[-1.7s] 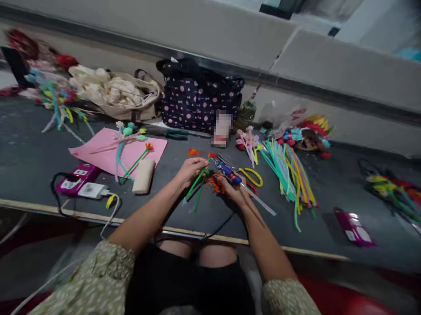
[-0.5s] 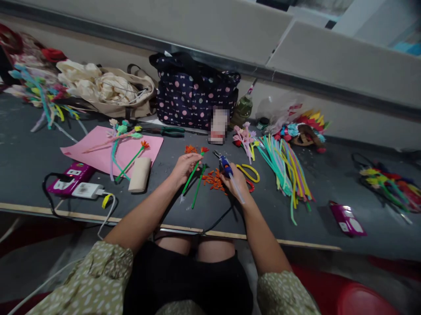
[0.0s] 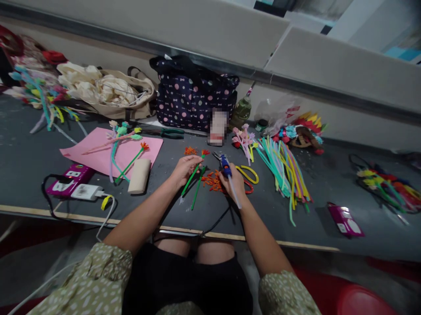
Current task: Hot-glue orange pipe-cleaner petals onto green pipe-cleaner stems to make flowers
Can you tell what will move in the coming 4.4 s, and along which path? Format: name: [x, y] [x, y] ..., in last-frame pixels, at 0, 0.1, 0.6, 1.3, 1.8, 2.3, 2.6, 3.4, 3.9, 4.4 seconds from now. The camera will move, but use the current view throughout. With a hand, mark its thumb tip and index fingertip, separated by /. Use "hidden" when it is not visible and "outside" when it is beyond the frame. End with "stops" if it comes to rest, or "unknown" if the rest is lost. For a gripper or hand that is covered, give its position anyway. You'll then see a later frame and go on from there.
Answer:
blue hot glue gun: [226, 166] [231, 165] [241, 164] [234, 167] [233, 167] [231, 167] [230, 169] [227, 171] stops
green pipe-cleaner stem with orange petals: [193, 173] [194, 173] [194, 175] [197, 179] stops
left hand: [204, 159]/[201, 160] [204, 160]/[202, 161] [207, 164]/[205, 165] [209, 174]/[209, 175] stops
right hand: [219, 173]/[222, 171] [222, 171]/[225, 170] [227, 167]/[228, 167] [223, 172]/[225, 168] stops

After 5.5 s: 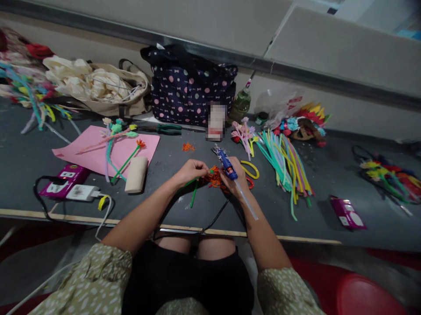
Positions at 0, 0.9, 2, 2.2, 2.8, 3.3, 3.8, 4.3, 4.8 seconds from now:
blue hot glue gun: [228, 166] [241, 162] [226, 166] [226, 167] [225, 167] [224, 167] [223, 167] [230, 162] [218, 168]
green pipe-cleaner stem with orange petals: [195, 179] [197, 176] [197, 172] [197, 172] [197, 172] [197, 173] [196, 172] [191, 168] [190, 168]
left hand: [208, 174]/[209, 175] [209, 163]/[206, 165] [206, 158]/[202, 160] [206, 158]/[202, 160] [206, 158]/[202, 161] [206, 158]/[202, 161] [205, 157]/[201, 160] [199, 153]/[196, 155] [198, 152]/[194, 154]
right hand: [221, 170]/[222, 167] [228, 163]/[229, 161] [214, 170]/[214, 170] [214, 170]/[214, 172] unknown

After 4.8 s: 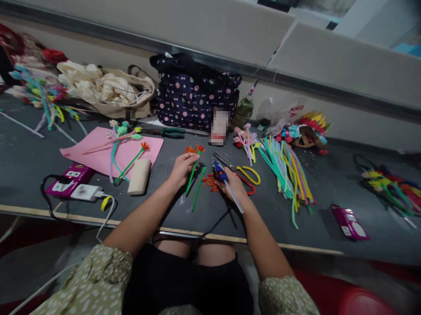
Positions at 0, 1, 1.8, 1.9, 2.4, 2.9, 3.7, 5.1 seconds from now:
blue hot glue gun: [220, 172] [222, 171] [239, 166] [237, 167] [231, 169] [229, 170] [228, 172] hidden
green pipe-cleaner stem with orange petals: [193, 171] [193, 172] [195, 183] [196, 184] [195, 185] [194, 186] [195, 186] [198, 174]
left hand: [201, 156]/[197, 158] [202, 156]/[198, 158] [211, 176]/[209, 178] [210, 177]/[209, 179] [211, 178]/[209, 180] [211, 179]/[209, 181] [212, 180]/[209, 181] [207, 160]/[203, 163]
right hand: [216, 182]/[219, 177] [219, 180]/[220, 176] [226, 170]/[228, 172] [225, 172]/[228, 172] [224, 174]/[228, 174] [223, 175]/[226, 175] [223, 176]/[226, 177] unknown

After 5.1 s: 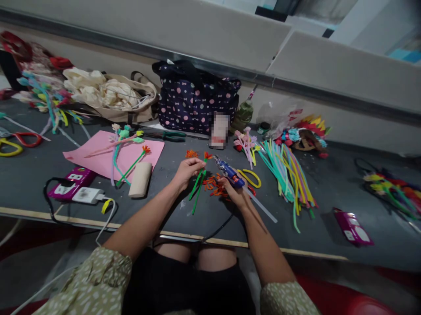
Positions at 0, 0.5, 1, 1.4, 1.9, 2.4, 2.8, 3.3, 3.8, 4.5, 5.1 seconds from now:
blue hot glue gun: hidden [228, 174] [227, 174] [227, 173] [227, 175] [237, 169] [228, 171] [226, 173] [223, 177] [224, 175] [235, 170]
left hand: [208, 163]/[204, 166] [209, 165]/[204, 168] [209, 165]/[205, 168] [209, 165]/[205, 167] [208, 164]/[205, 167] [202, 159]/[199, 162] stops

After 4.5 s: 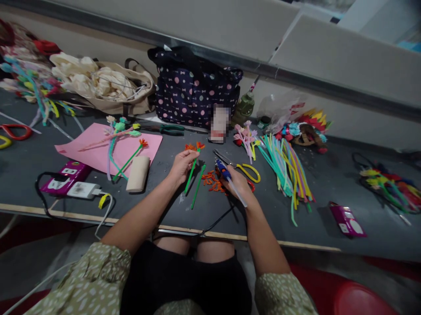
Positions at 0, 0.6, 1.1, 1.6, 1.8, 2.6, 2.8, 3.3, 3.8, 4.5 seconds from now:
blue hot glue gun: [223, 170] [234, 165] [219, 169] [220, 169] [218, 171] [239, 163] [247, 161] [240, 163] [238, 164] [236, 165]
green pipe-cleaner stem with orange petals: [192, 170] [192, 170] [192, 171] [192, 170] [192, 171] [194, 176] [194, 179] [196, 183] stops
left hand: [201, 153]/[196, 156] [202, 154]/[198, 156] [202, 154]/[197, 156] [202, 154]/[197, 156] [202, 154]/[196, 157] [209, 163]/[205, 164] [211, 168]/[207, 170] [212, 175]/[209, 176] stops
right hand: [223, 178]/[223, 175] [225, 172]/[227, 171] [215, 179]/[220, 175] [215, 178]/[220, 175] [218, 179]/[219, 176] [227, 169]/[230, 169] [231, 166]/[232, 167] [226, 168]/[228, 169] stops

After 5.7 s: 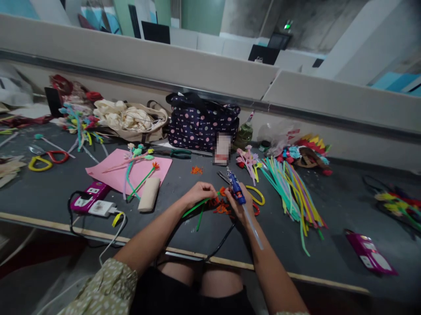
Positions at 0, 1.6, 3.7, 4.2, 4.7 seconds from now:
blue hot glue gun: [236, 188] [252, 184] hidden [229, 191] [228, 193]
green pipe-cleaner stem with orange petals: [202, 203] [204, 191] [206, 195] stops
left hand: [218, 196]/[216, 197] [212, 183]/[210, 181] stops
right hand: [227, 192]/[230, 191] [238, 185]/[236, 185] unknown

